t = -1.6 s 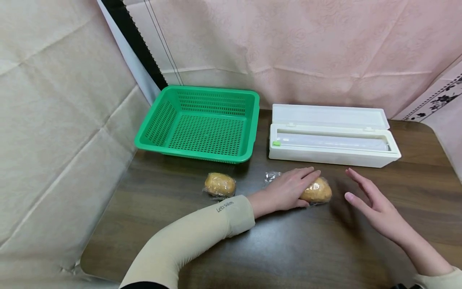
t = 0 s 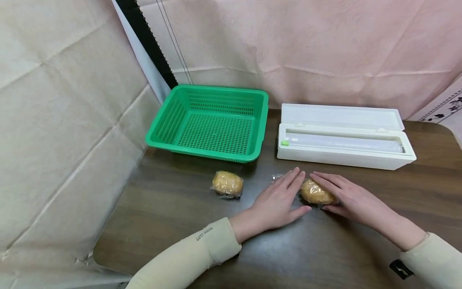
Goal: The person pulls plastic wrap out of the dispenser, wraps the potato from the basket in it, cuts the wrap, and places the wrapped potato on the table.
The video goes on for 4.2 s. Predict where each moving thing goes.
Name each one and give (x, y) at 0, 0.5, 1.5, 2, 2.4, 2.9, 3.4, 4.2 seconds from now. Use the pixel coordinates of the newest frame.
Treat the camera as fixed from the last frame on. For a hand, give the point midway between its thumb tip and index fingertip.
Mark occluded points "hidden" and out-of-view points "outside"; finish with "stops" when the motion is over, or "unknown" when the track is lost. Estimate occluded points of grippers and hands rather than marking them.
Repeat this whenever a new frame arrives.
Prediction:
left hand: (305, 191) (303, 194) (311, 179) (308, 174) (298, 167) stops

